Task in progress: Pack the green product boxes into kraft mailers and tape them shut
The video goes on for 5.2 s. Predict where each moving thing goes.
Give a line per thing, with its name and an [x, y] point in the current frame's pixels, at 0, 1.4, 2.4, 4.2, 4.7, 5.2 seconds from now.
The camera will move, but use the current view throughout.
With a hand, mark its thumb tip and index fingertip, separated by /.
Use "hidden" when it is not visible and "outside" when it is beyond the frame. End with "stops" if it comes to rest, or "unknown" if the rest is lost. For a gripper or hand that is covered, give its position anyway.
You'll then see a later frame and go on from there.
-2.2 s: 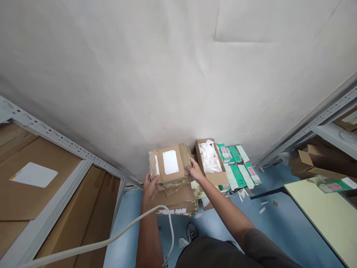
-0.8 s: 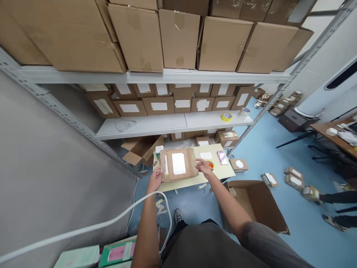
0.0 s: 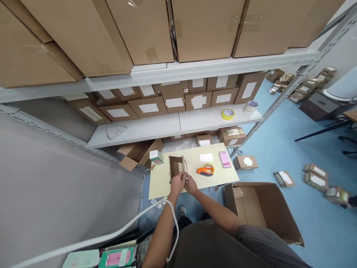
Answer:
small kraft cardboard mailer box: [178, 169] [169, 171] [178, 173] [178, 175] [179, 173] [181, 173]
left hand: [183, 175]/[184, 172] [160, 180]/[158, 170] [166, 176]/[167, 176] [170, 169]/[167, 165] [170, 166]/[168, 164] [171, 164]/[167, 165]
right hand: [182, 185]/[182, 172] [180, 165]/[180, 164] [188, 169]/[188, 166] unknown

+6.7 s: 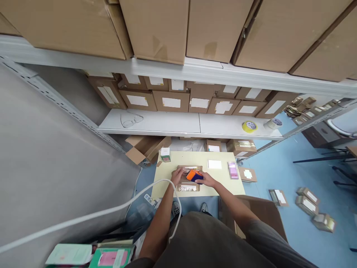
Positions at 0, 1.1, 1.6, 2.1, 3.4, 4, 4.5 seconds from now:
small kraft cardboard mailer box: [189, 179] [190, 181] [190, 181] [190, 181] [195, 178] stops
orange and blue tape dispenser: [195, 176] [197, 173] [196, 174] [196, 174] [224, 175] stops
left hand: [184, 169]/[185, 171] [172, 169]/[173, 171] unknown
right hand: [195, 182]/[195, 177] [196, 177]/[200, 175] [196, 177]/[200, 176] [195, 176]/[198, 175] [221, 178]/[227, 178] [220, 179]/[225, 177] [219, 179]/[224, 177]

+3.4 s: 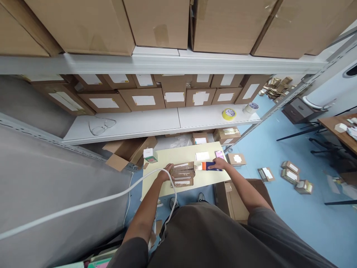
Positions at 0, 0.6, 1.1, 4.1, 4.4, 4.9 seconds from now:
small kraft cardboard mailer box: [182, 174] [185, 174] [184, 175] [181, 165] stops
left hand: [177, 179]/[175, 164] [178, 182]/[179, 161] [187, 177]/[188, 163] [174, 177]/[172, 168] [164, 170]/[161, 166] [176, 174]/[175, 175]
right hand: [208, 169]/[214, 167] [208, 170]/[213, 167] [206, 171]/[212, 167] [193, 178]/[192, 168] [201, 170]/[201, 163] [185, 167]/[179, 167]

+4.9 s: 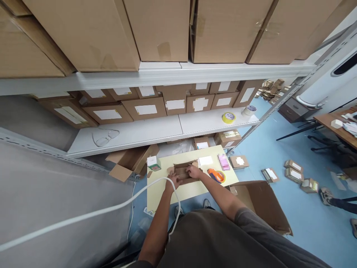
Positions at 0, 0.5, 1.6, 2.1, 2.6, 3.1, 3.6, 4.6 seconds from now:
small kraft cardboard mailer box: [185, 173] [187, 171] [176, 195] outside outside outside outside [175, 255]
left hand: [181, 180]/[180, 181] [183, 184]/[183, 181] [177, 217]/[178, 214] outside outside outside outside outside
right hand: [190, 172]/[184, 173] [191, 181]/[189, 162] [175, 185]/[169, 179] outside outside outside outside [182, 237]/[172, 231]

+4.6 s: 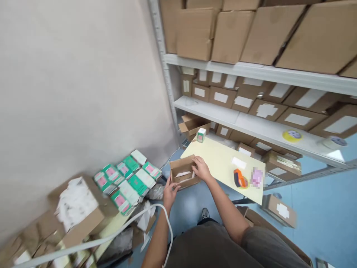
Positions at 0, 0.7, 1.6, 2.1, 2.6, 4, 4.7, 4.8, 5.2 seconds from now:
small kraft cardboard mailer box: [184, 172] [215, 151] [214, 151] [214, 151] [214, 151] [172, 170] [101, 235] [100, 240] [97, 245]
green and white product box: [201, 135] [201, 135] [197, 132] [212, 141] [215, 154] [172, 174] [107, 235] [106, 238] [100, 242]
white paper packing strip: [183, 174] [214, 150] [212, 146] hidden hidden hidden hidden hidden hidden
left hand: [179, 186]/[179, 186] [207, 156]/[207, 155] [196, 131]/[197, 128] [202, 137]/[205, 131] [207, 153]/[209, 148] [168, 181]/[170, 182] [97, 256]/[105, 250] [93, 260]/[101, 255] [92, 258]/[99, 256]
right hand: [193, 167]/[190, 160] [222, 152]/[223, 145] unknown

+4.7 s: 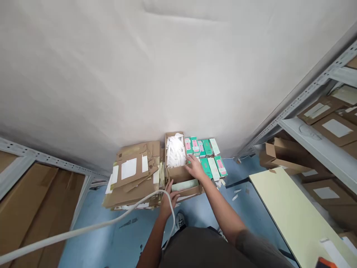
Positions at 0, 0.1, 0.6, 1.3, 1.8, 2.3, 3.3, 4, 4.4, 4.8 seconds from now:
small kraft cardboard mailer box: [184, 183] [180, 184] [177, 186] [183, 186] [221, 182] [284, 194] [301, 205] [305, 205] [305, 205] [302, 206]
green and white product box: [185, 185] [181, 186] [176, 184] [185, 184] [218, 187] [281, 198] [301, 204] [301, 204] hidden hidden
white paper packing strips: hidden hidden [172, 155] [187, 160] [221, 184] [281, 196] [303, 204] [303, 204] hidden hidden
left hand: [178, 194]/[180, 194] [174, 194]/[177, 195] [173, 191]/[176, 194] [179, 192]/[181, 194] [215, 193]/[215, 193] [270, 197]/[268, 198] unknown
right hand: [186, 167]/[184, 158] [175, 162]/[175, 153] [170, 158]/[172, 156] [189, 160]/[186, 157] [228, 186]/[226, 179] [301, 210]/[304, 201] [319, 231]/[330, 238] [304, 220]/[311, 219] [309, 221]/[327, 216] [312, 224]/[309, 216]

